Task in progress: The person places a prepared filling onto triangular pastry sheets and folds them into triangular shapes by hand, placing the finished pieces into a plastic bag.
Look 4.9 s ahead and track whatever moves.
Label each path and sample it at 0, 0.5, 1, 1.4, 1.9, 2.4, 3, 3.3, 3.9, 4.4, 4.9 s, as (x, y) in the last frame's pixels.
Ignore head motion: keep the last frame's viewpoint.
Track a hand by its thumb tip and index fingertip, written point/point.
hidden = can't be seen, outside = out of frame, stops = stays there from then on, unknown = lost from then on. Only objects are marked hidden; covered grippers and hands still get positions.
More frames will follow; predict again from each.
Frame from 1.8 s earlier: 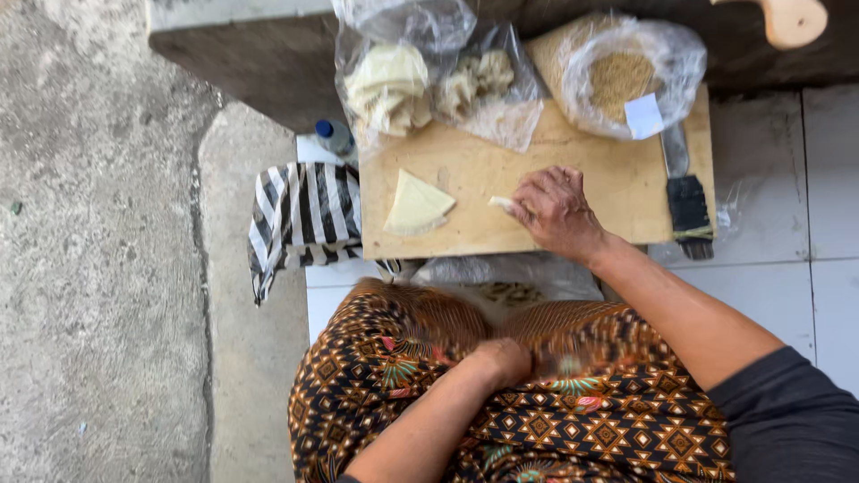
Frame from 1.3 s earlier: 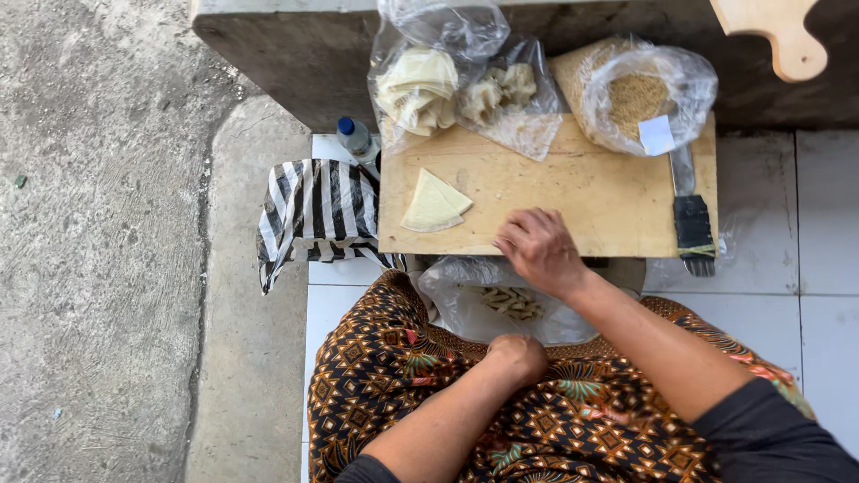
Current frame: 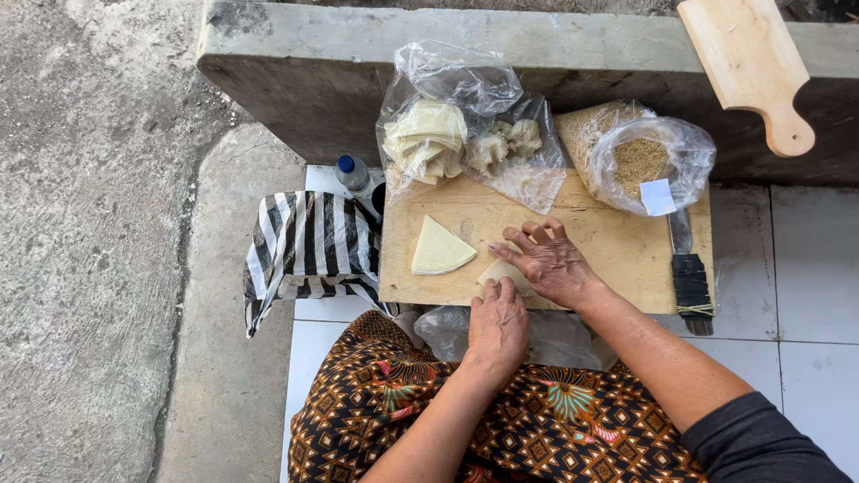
small white paper scoop: (658, 197) (658, 197) (658, 197) (658, 197) (658, 197) (658, 197) (658, 197) (658, 197) (639, 191) (640, 191) (604, 167)
left hand: (516, 320)/(508, 293) (517, 316)/(509, 293) (528, 302)/(521, 289) (494, 288)/(487, 274) (494, 285)/(484, 267) (500, 279)/(489, 269) (496, 278)/(486, 269) (495, 279)/(485, 269) (492, 282)/(481, 270) stops
right hand: (528, 263)/(496, 246) (542, 238)/(515, 234) (521, 189)/(503, 174) (546, 232)/(518, 230) (531, 283)/(509, 256) (544, 273)/(510, 251) (536, 271)/(510, 247) (549, 302)/(519, 278) (641, 200)/(655, 193) (643, 190)/(656, 183) (610, 163)/(613, 156)

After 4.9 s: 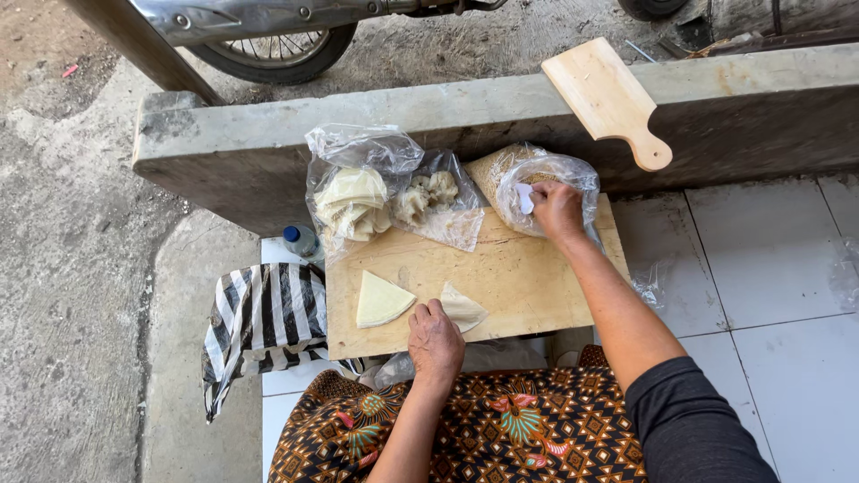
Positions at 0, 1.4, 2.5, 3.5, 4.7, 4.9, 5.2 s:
small white paper scoop: (526, 197) (467, 301) (548, 182) (555, 203) stops
left hand: (448, 323)/(438, 311) (441, 316)/(431, 314) (446, 314)/(439, 312) (451, 311)/(440, 298) stops
right hand: (532, 193)/(533, 187) (469, 292)/(463, 286) (556, 202)/(551, 196) (479, 313)/(483, 306) (467, 300)/(468, 296) (471, 311)/(463, 303) (465, 305)/(465, 298)

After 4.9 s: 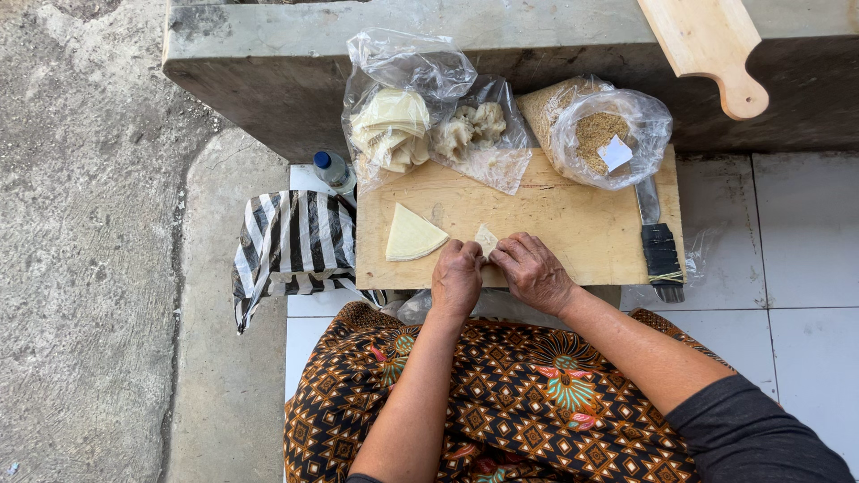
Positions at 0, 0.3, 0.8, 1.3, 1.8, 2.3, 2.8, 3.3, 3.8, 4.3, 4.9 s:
triangular pastry sheet: (486, 244) (486, 244) (488, 241) (484, 239) (484, 231) (480, 227) (490, 297) hidden hidden hidden hidden
triangular pastry sheet: hidden hidden hidden hidden hidden hidden hidden hidden hidden (531, 203) (532, 250)
left hand: (478, 257)/(477, 255) (479, 257)/(479, 256) (484, 264)/(481, 257) (479, 251)/(479, 248) (486, 261)/(473, 227) (480, 301)/(481, 286) (523, 414)/(523, 411) (518, 373)/(515, 368) (493, 313)/(489, 320) (481, 274)/(464, 262) (473, 269)/(467, 256)
right hand: (504, 264)/(496, 254) (497, 257)/(498, 249) (508, 262)/(498, 248) (501, 254)/(493, 238) (494, 260)/(496, 223) (482, 231)/(488, 216) (489, 298)/(501, 293) (430, 251)/(426, 248) (500, 266)/(499, 261) (545, 224)/(542, 219) (524, 185)/(500, 168)

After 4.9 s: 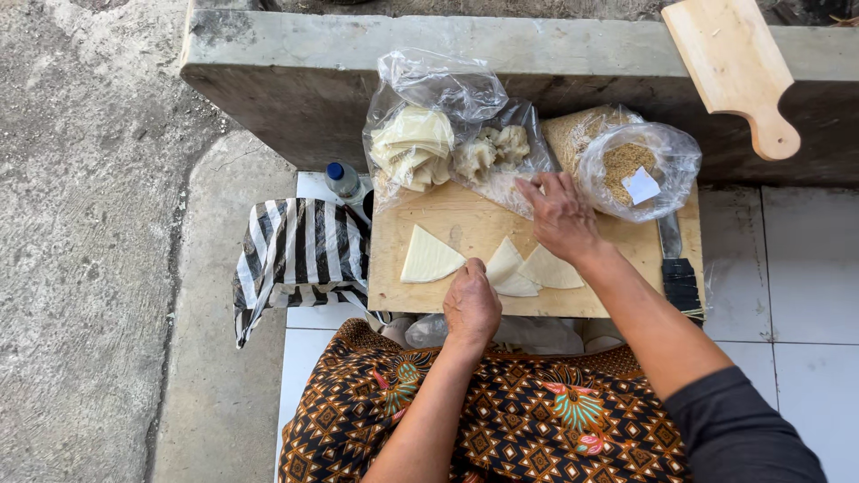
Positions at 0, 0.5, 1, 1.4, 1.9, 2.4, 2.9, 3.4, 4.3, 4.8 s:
triangular pastry sheet: (509, 270) (507, 259) (506, 259) (496, 258) (492, 260) (499, 263) (508, 266) (502, 261) stops
left hand: (485, 285)/(479, 270) (517, 298)/(516, 278) (517, 297)/(518, 280) (535, 299)/(529, 266) (532, 303)/(529, 268) (500, 294)/(493, 259) (504, 294)/(495, 267) (502, 294)/(492, 265) (504, 291)/(492, 264) (532, 295)/(526, 264)
right hand: (543, 203)/(519, 184) (525, 180)/(500, 155) (515, 199)/(500, 186) (581, 248)/(546, 232) (576, 246)/(567, 226) (529, 265)/(494, 243) (539, 259)/(506, 239) (551, 231)/(537, 223) (579, 251)/(552, 245) (588, 264)/(560, 250)

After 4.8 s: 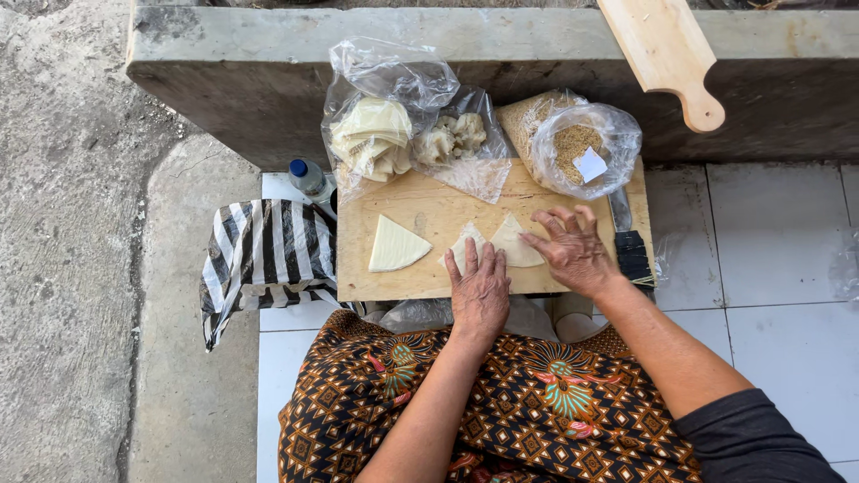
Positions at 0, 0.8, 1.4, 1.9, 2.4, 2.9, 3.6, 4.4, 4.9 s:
small white paper scoop: (589, 164) (589, 164) (589, 164) (574, 171) (570, 162) (563, 172) (578, 155) (563, 158) (530, 231)
left hand: (505, 281)/(498, 251) (501, 283)/(498, 253) (491, 284)/(494, 253) (505, 280)/(496, 261) (508, 283)/(498, 262) (508, 281)/(498, 261) (502, 277)/(492, 259) (502, 275)/(491, 256) (493, 271)/(481, 259)
right hand: (556, 247)/(529, 235) (491, 221)/(494, 185) (559, 257)/(564, 252) (578, 168)/(586, 164) (580, 158)/(577, 148) (560, 174)/(560, 168) (591, 163)/(587, 158) (573, 165)/(570, 158) (543, 235)/(535, 228)

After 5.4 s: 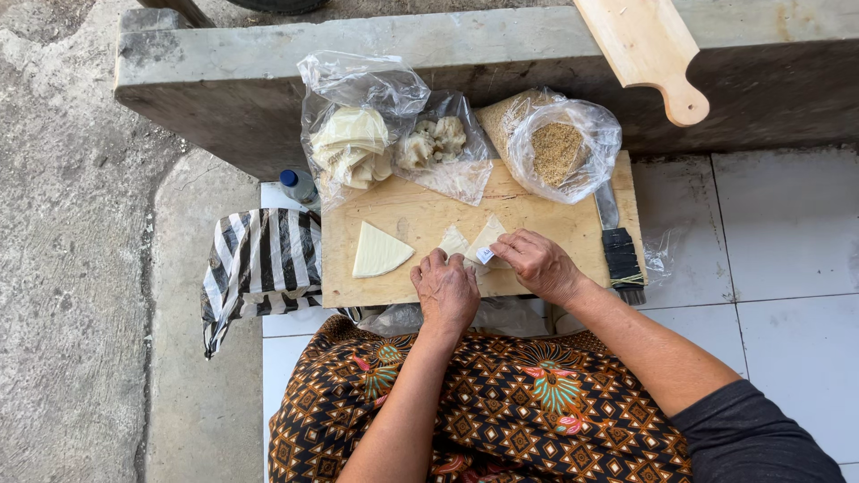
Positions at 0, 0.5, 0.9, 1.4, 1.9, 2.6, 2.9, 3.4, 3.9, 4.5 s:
small white paper scoop: (485, 254) (562, 157) (554, 167) stops
left hand: (472, 272)/(461, 260) (477, 265)/(464, 255) (476, 263)/(468, 257) (488, 253)/(488, 248) (483, 257)/(481, 237) (484, 258)/(490, 254) (493, 255)/(489, 253) (482, 258)/(485, 253) (484, 246)/(482, 242) (483, 243)/(485, 235)
right hand: (510, 257)/(497, 244) (577, 166)/(573, 155) (547, 216)/(558, 220) (517, 256)/(525, 255) (506, 266)/(513, 253) (514, 267)/(505, 254) (504, 249)/(508, 247) (512, 262)/(505, 248) (503, 244)/(506, 238) (508, 243)/(503, 234)

